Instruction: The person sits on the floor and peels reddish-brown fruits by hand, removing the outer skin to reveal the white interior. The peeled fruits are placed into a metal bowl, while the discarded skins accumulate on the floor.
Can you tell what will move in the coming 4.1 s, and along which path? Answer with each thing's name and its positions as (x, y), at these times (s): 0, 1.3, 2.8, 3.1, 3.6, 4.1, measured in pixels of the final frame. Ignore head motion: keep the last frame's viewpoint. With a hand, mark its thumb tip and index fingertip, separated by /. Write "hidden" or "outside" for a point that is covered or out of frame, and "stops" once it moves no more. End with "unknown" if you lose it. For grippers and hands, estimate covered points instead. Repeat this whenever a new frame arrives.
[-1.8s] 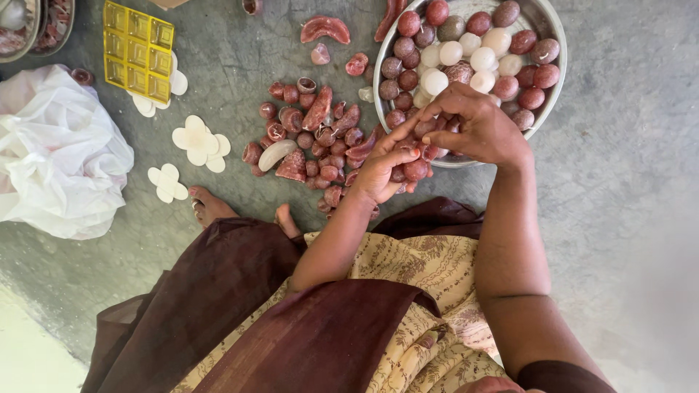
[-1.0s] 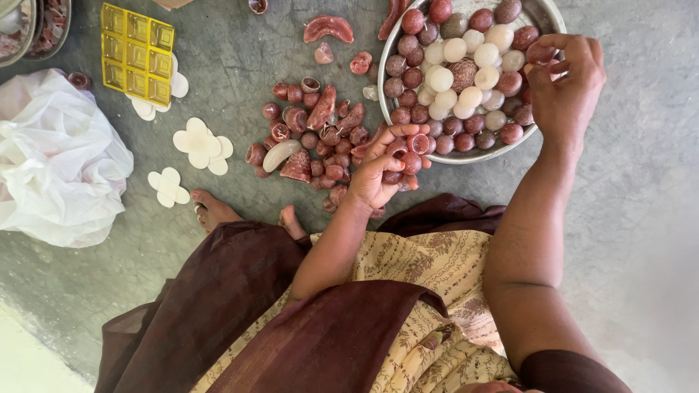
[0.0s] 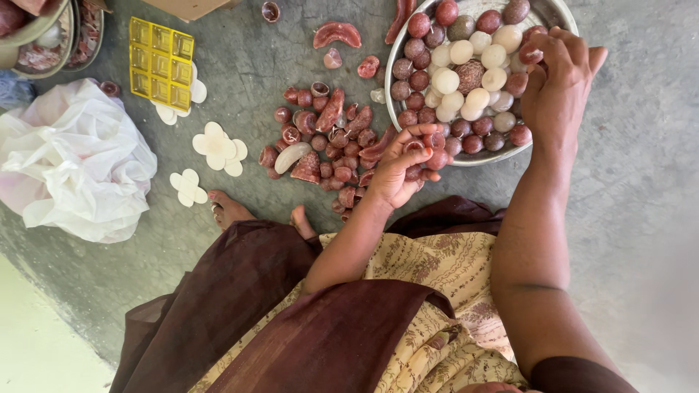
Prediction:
handful of round red shells: (426, 154) (469, 50) hidden outside outside (486, 11)
left hand: (428, 152)/(432, 128) (482, 67)/(491, 25) outside outside outside outside
right hand: (549, 78)/(531, 44) (510, 50)/(523, 37) (547, 37)/(548, 40) (550, 36)/(551, 41) (547, 33)/(548, 38) (541, 36)/(545, 40)

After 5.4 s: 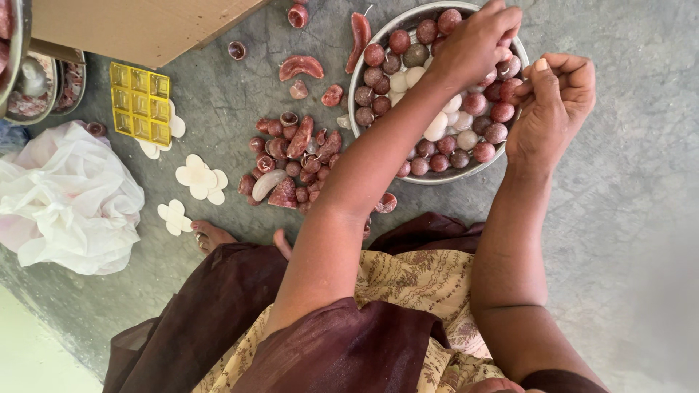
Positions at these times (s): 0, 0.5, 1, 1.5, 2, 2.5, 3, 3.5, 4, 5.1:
left hand: (508, 53)/(499, 40) (492, 7)/(486, 23) (495, 29)/(505, 11) (483, 37)/(502, 12) unknown
right hand: (544, 63)/(549, 65) (543, 64)/(549, 64) (543, 63)/(547, 64) (537, 62)/(542, 65) (541, 75)/(546, 79) (530, 70)/(537, 75) (532, 70)/(539, 72) (532, 68)/(539, 71) (530, 69)/(538, 70) (548, 61)/(552, 63)

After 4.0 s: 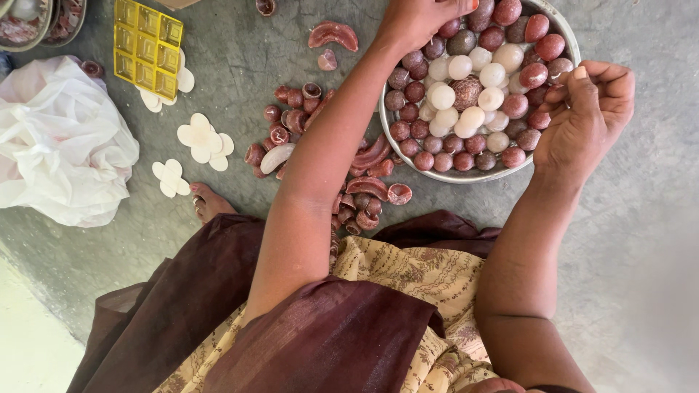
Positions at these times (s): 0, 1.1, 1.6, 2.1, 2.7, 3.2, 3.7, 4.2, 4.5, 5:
dark grey-brown hollow shell: (265, 5) hidden hidden (314, 203) (443, 119) (462, 100) hidden hidden hidden hidden
red hollow half shell: hidden hidden hidden hidden (235, 242) (247, 237) (266, 223) (267, 222) (268, 215) (279, 213)
left hand: (473, 3)/(458, 3) (282, 17)/(280, 8) (351, 163)/(345, 131) (295, 227)/(284, 183) (249, 256)/(237, 212) (257, 258)/(258, 221) (262, 234)/(263, 203) (263, 233)/(267, 203) (278, 232)/(283, 202) (277, 227)/(279, 192)
right hand: (580, 71)/(589, 74) (601, 67)/(606, 69) (361, 165)/(351, 144) (316, 211)/(309, 184) (447, 114)/(457, 87) (472, 92)/(492, 67) (447, 113)/(453, 91) (442, 117)/(448, 91) (393, 126)/(377, 108) (390, 144)/(383, 132)

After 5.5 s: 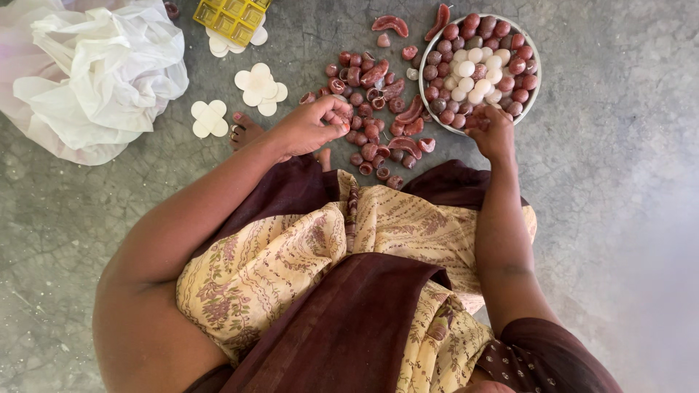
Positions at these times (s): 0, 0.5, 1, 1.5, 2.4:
small reddish-brown shell: (477, 121) (459, 122) hidden hidden hidden
small reddish-brown shell: hidden hidden hidden (371, 97) (508, 112)
left hand: (346, 130)/(349, 114) (337, 133)/(338, 116) (337, 134)/(336, 116) (339, 133)/(338, 117) (337, 156)/(335, 137)
right hand: (469, 130)/(476, 116) (457, 130)/(463, 113) (435, 124)/(435, 104) (376, 112)/(371, 92) (497, 117)/(510, 106)

